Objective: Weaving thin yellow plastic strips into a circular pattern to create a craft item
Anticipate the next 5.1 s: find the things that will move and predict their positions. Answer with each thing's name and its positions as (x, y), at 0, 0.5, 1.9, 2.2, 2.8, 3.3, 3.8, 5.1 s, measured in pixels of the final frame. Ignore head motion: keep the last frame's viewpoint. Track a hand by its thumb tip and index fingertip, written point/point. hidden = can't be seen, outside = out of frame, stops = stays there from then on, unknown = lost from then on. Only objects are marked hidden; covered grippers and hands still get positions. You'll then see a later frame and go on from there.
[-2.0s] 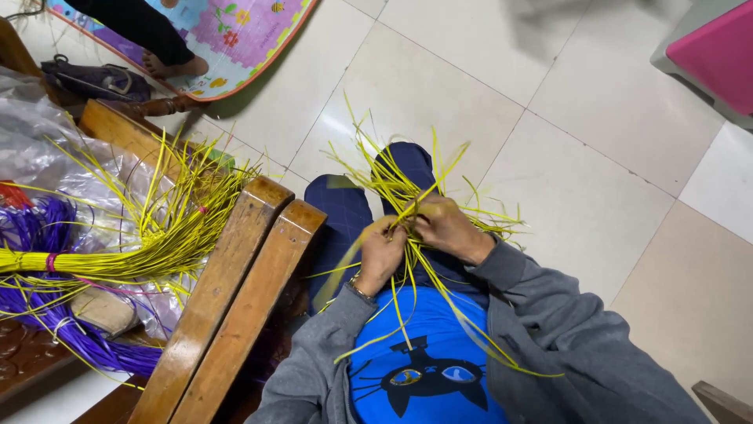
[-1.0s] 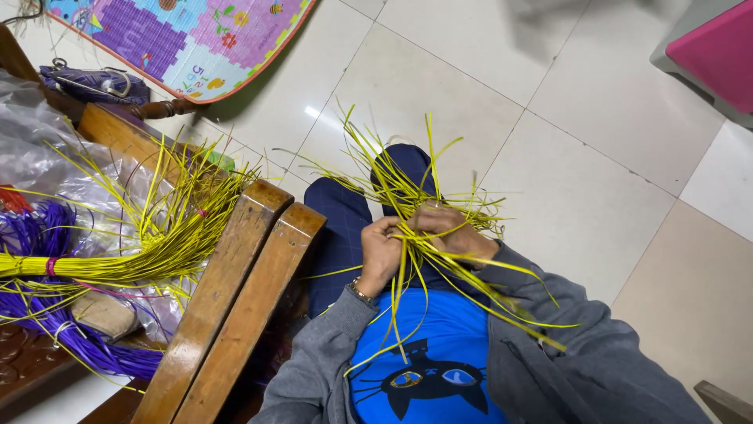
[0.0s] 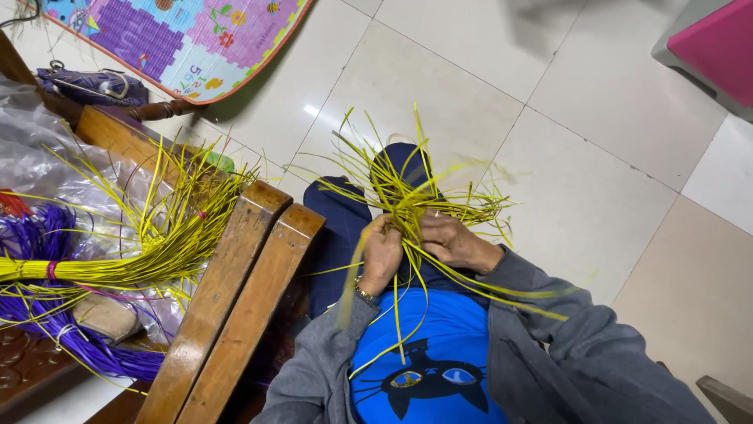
yellow plastic strip weaving: (409, 219) (419, 217) (411, 219) (411, 219) (417, 219) (407, 219) (414, 223) (428, 220)
left hand: (395, 231)/(405, 223) (410, 221)/(417, 224) (400, 227)/(405, 229) (399, 231)/(403, 234) (408, 221)/(407, 224) (386, 199)/(388, 199) (417, 255)/(408, 262) (364, 288)/(380, 291)
right hand: (416, 242)/(419, 246) (432, 242)/(429, 260) (411, 221)/(398, 218) (405, 225)/(407, 226) (420, 229)/(419, 228) (403, 238)/(405, 237) (413, 283)/(403, 234) (518, 145)/(506, 146)

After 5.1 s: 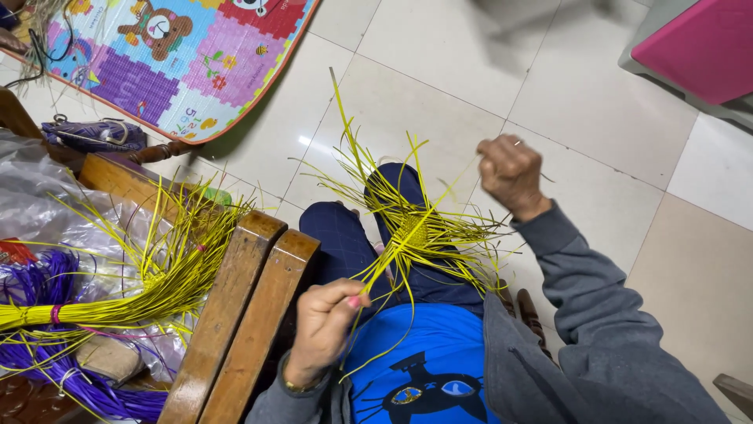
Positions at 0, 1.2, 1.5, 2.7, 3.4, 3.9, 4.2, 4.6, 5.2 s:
yellow plastic strip weaving: (412, 232) (403, 239) (404, 238) (406, 243) (400, 242) (402, 243) stops
left hand: (356, 302)/(371, 304) (309, 197)/(322, 203) (321, 237)/(334, 229) (399, 243)/(392, 248) (393, 245)/(397, 248) (395, 248)/(401, 247) (396, 246)/(404, 247) (397, 247)/(399, 245) (396, 239)/(401, 246)
right hand: (492, 155)/(482, 157) (407, 214)/(404, 219) (443, 227)/(433, 228) (411, 276)/(409, 281) (401, 238)/(388, 227) (404, 248)/(399, 248) (409, 245)/(403, 247) (392, 230)/(381, 227) (405, 230)/(412, 235)

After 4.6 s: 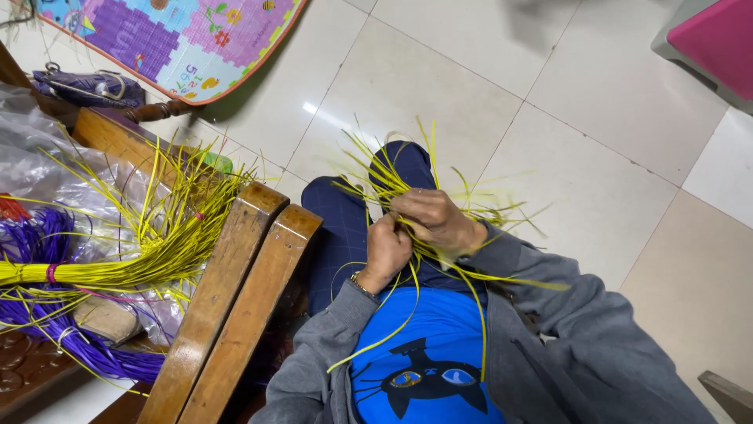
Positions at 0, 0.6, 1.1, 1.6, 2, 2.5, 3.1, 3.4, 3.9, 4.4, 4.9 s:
right hand: (399, 212)/(387, 208) (411, 212)/(418, 218) (416, 228)/(418, 232) (422, 222)/(414, 220) (406, 227)/(406, 227) (413, 234)/(404, 236) (414, 228)/(405, 229) (412, 231)/(401, 225) (407, 229)/(402, 228) (389, 208)/(380, 209) (405, 225)/(393, 209)

